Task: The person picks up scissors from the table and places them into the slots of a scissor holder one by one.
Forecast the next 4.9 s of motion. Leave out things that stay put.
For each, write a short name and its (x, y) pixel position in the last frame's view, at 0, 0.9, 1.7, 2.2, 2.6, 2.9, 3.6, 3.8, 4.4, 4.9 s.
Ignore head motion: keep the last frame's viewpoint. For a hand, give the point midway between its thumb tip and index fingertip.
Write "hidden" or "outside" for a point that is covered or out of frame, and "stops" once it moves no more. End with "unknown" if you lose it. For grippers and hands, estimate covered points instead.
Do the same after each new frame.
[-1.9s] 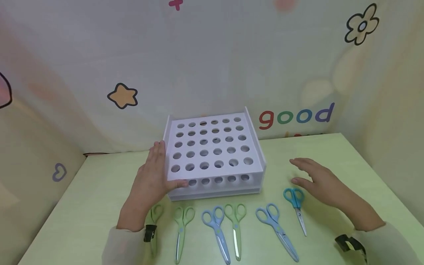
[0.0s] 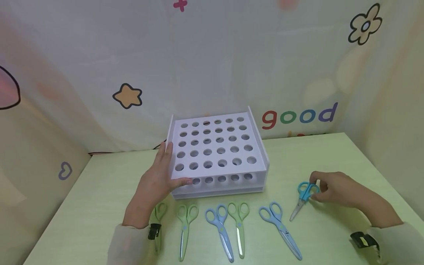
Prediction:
small teal scissors: (303, 199) (307, 187) (314, 179) (312, 161) (297, 151) (286, 145) (273, 134) (268, 133) (258, 140) (258, 143)
right hand: (306, 189) (308, 177) (312, 165) (312, 155) (299, 141) (291, 133) (280, 122) (275, 121) (263, 129) (263, 132)

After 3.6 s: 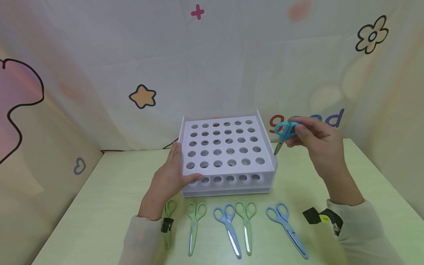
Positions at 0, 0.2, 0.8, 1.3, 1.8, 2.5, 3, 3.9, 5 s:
small teal scissors: (283, 135) (278, 134) (267, 141) (266, 144) (264, 150) (261, 154) stops
right hand: (290, 125) (285, 123) (273, 131) (272, 134) (269, 141) (266, 148) (262, 150) (262, 153) (278, 154)

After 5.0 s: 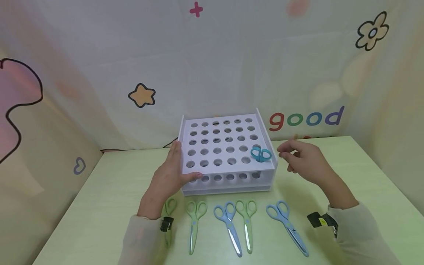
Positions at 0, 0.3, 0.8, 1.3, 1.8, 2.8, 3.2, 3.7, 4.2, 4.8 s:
light blue scissors: (288, 225) (288, 225) (288, 225) (288, 225) (288, 225) (274, 217) (274, 221) (271, 221) (275, 214) (279, 203)
right hand: (278, 153) (282, 168) (280, 192) (279, 200) (278, 204) (282, 204) (281, 206) (279, 209) (278, 200) (279, 188)

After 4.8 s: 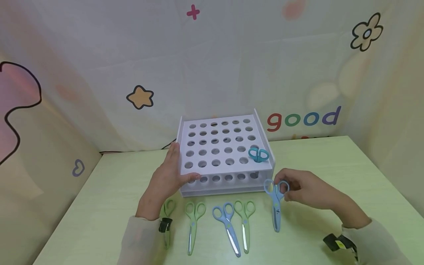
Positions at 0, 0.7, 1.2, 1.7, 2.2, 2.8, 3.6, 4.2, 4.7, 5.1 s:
light blue scissors: (276, 202) (277, 191) (275, 184) (267, 169) (250, 153) (238, 147) (236, 147) (231, 153) (229, 157) (229, 158)
right hand: (277, 187) (279, 172) (278, 168) (269, 155) (257, 142) (246, 135) (243, 139) (237, 147) (234, 152) (233, 154)

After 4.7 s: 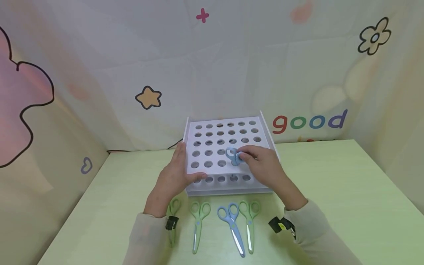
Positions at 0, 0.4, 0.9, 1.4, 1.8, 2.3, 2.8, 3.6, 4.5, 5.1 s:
light green scissors: (250, 223) (250, 223) (250, 223) (250, 223) (250, 223) (250, 223) (250, 223) (250, 223) (255, 219) (256, 213)
right hand: (240, 153) (239, 155) (239, 153) (240, 151) (246, 148) (259, 175) (257, 188) (254, 202) (264, 208) (266, 203)

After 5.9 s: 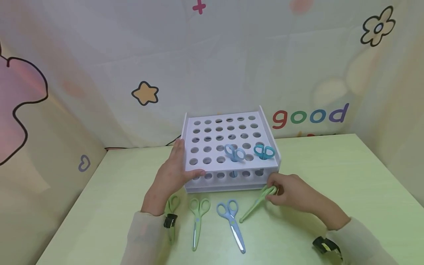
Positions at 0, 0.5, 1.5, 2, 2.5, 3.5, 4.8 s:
light green scissors: (260, 200) (260, 203) (257, 202) (258, 197) (258, 185) (245, 160) (212, 147)
right hand: (266, 190) (263, 189) (260, 187) (261, 180) (264, 167) (253, 150) (219, 140)

